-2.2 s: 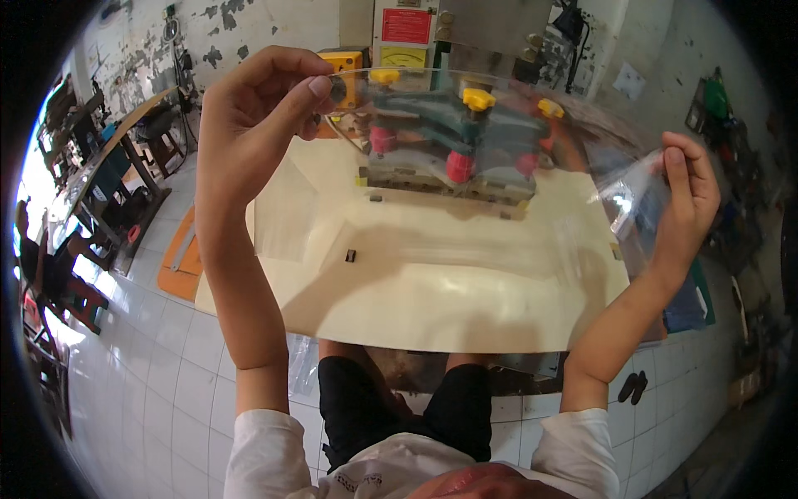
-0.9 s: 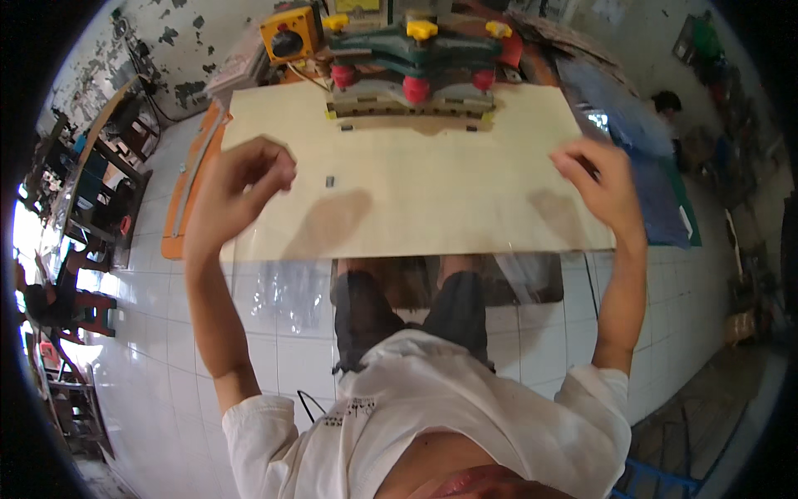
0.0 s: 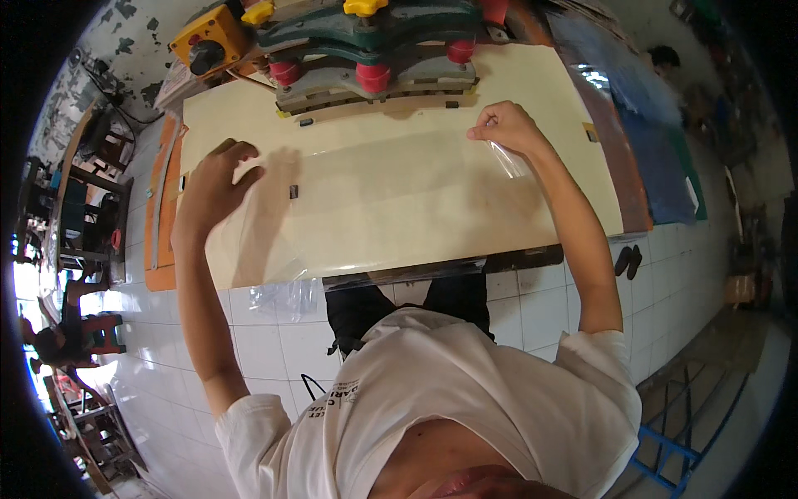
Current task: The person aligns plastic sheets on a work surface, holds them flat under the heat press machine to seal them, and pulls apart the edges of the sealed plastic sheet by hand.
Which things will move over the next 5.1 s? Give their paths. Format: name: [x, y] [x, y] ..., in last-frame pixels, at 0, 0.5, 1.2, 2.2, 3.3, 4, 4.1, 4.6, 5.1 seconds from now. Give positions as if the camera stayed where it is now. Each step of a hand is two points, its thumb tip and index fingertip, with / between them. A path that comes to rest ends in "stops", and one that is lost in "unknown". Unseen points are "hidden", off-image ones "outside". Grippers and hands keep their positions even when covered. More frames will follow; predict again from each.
left hand: [259, 169]/[252, 156] [448, 160]/[454, 142] [462, 171]/[466, 140] [460, 179]/[471, 146] [458, 177]/[470, 148] [460, 175]/[470, 141] [458, 176]/[471, 144] [456, 177]/[480, 153] [458, 177]/[477, 155]
right hand: [470, 138]/[482, 133] [478, 136]/[489, 131] [554, 208]/[546, 200] [511, 279]/[506, 274] [540, 289]/[490, 264] [504, 282]/[485, 275] [503, 283]/[484, 278] [495, 286]/[479, 291] [491, 287]/[479, 294]

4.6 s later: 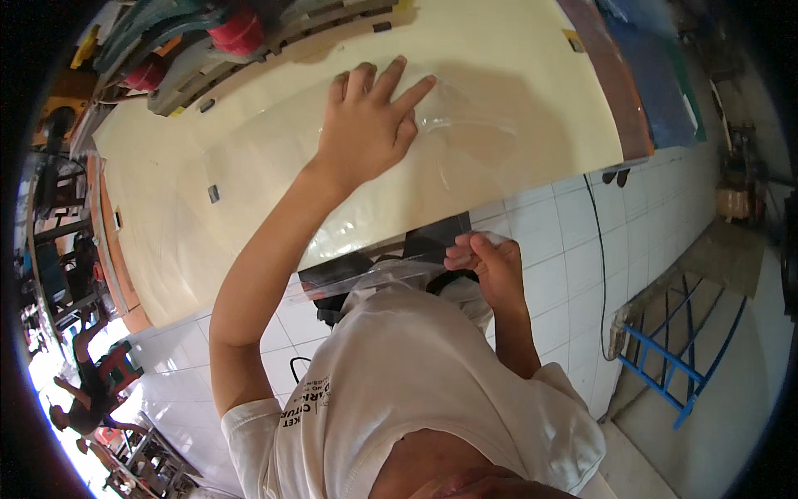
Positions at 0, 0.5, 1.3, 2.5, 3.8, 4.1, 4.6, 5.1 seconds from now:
clear plastic sheet: [318, 185] [323, 177] [322, 176] [313, 187] [297, 201] [301, 188] [294, 194] [293, 197]
left hand: [403, 115]/[430, 78] [405, 114]/[427, 81] [406, 119]/[429, 83] [405, 106]/[430, 75] [164, 209]/[156, 187] [186, 177]/[184, 146] [118, 238]/[107, 213] [71, 242]/[66, 235]
right hand: [475, 237]/[457, 242] [470, 237]/[457, 245] [472, 249]/[458, 258] [481, 240]/[461, 238] [361, 141]/[344, 102] [238, 166]/[226, 140] [238, 154]/[225, 134] [235, 143]/[220, 126]

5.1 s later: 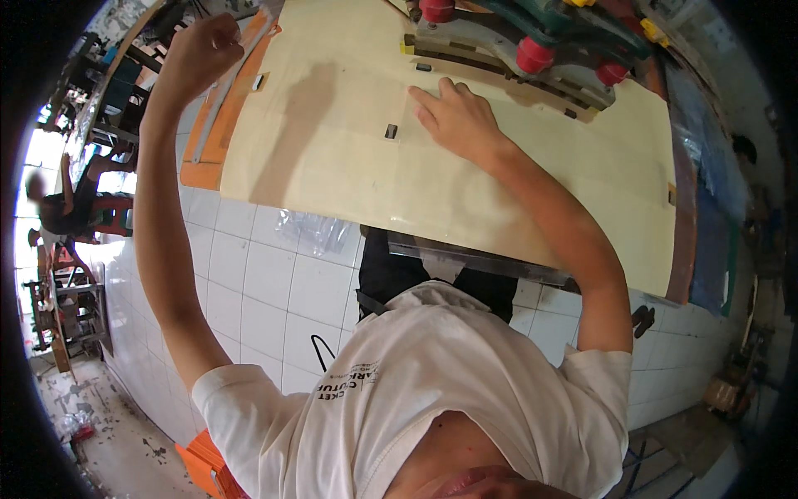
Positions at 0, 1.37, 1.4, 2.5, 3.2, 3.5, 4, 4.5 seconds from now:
left hand: [232, 48]/[232, 39] [350, 247]/[354, 241] [351, 248]/[355, 242] [387, 238]/[391, 229] [390, 243]/[396, 229] [390, 244]/[394, 230] [390, 245]/[394, 230] [379, 240]/[389, 230]

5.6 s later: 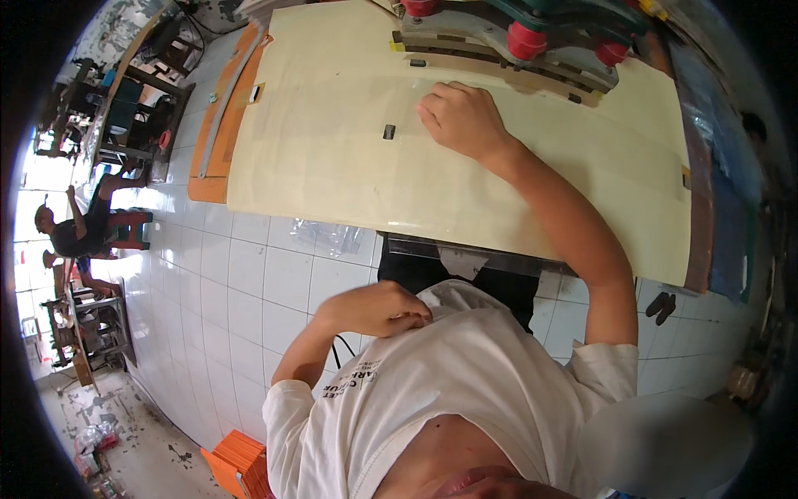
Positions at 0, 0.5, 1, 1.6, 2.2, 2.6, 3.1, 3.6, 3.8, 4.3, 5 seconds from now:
clear plastic sheet: [459, 177] [463, 175] [467, 174] [468, 176] [474, 172] [482, 172] [483, 174] [484, 173] [483, 173] [482, 196] [471, 345]
left hand: [418, 317]/[426, 311] [441, 314]/[448, 312] [447, 315]/[454, 309] [445, 316]/[459, 306] [435, 314]/[454, 304] [348, 154]/[353, 138] [368, 133]/[363, 104] [375, 118]/[374, 108] [358, 102]/[358, 95] [308, 153]/[289, 152] [269, 426]/[251, 391]
right hand: [423, 108]/[432, 110] [426, 108]/[435, 110] [426, 108]/[436, 112] [424, 109]/[436, 116] [431, 132]/[436, 128] [443, 160]/[435, 134] [617, 186]/[628, 157] [616, 172]/[623, 150] [592, 172]/[600, 139] [655, 177]/[659, 169] [675, 381]/[682, 379]

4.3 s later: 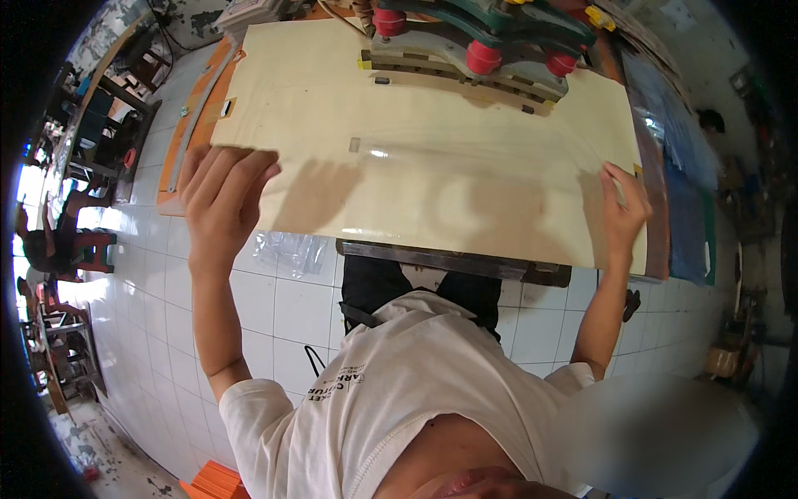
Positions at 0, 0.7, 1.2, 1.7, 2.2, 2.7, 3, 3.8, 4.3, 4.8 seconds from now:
clear plastic sheet: [443, 200] [443, 337] [448, 223] [449, 177] [442, 178] [446, 176] [444, 176] [443, 178] [432, 173] [429, 173]
left hand: [281, 161]/[265, 159] [252, 434]/[231, 399] [307, 121]/[303, 121] [343, 107]/[356, 88] [450, 200]/[454, 163] [447, 210]/[457, 179] [449, 210]/[461, 179] [449, 209]/[462, 178] [498, 232]/[497, 186] [459, 218]/[436, 170]
right hand: [606, 174]/[609, 166] [649, 357]/[656, 353] [623, 185]/[622, 182] [600, 155]/[600, 138] [491, 216]/[509, 180] [439, 213]/[459, 174] [453, 214]/[475, 176] [523, 221]/[544, 193] [504, 214]/[518, 182] [505, 212]/[519, 181]

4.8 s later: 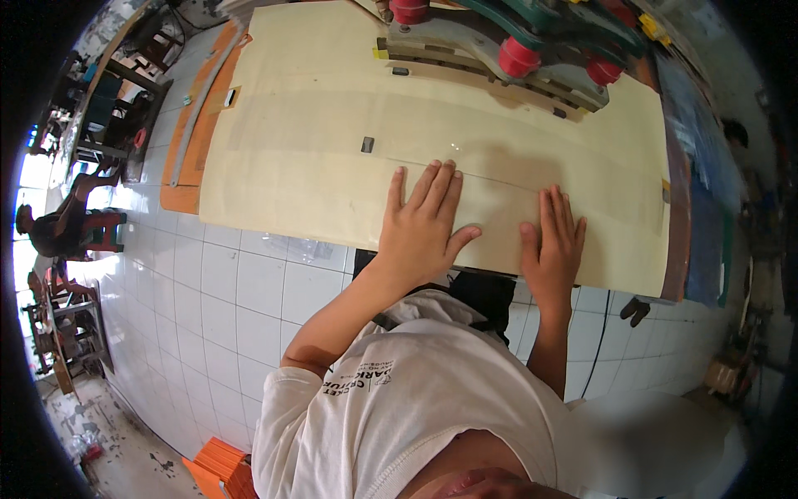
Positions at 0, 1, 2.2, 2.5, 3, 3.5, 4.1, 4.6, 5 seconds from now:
clear plastic sheet: [449, 177] [452, 176] [459, 170] [458, 168] [457, 169] [459, 170] stops
left hand: [478, 230]/[457, 176] [441, 212]/[425, 168] [356, 85]/[339, 60] [353, 76]/[335, 54] [354, 74]/[332, 52] [357, 74]/[332, 52] [365, 73]/[336, 52] [371, 72]/[340, 49] unknown

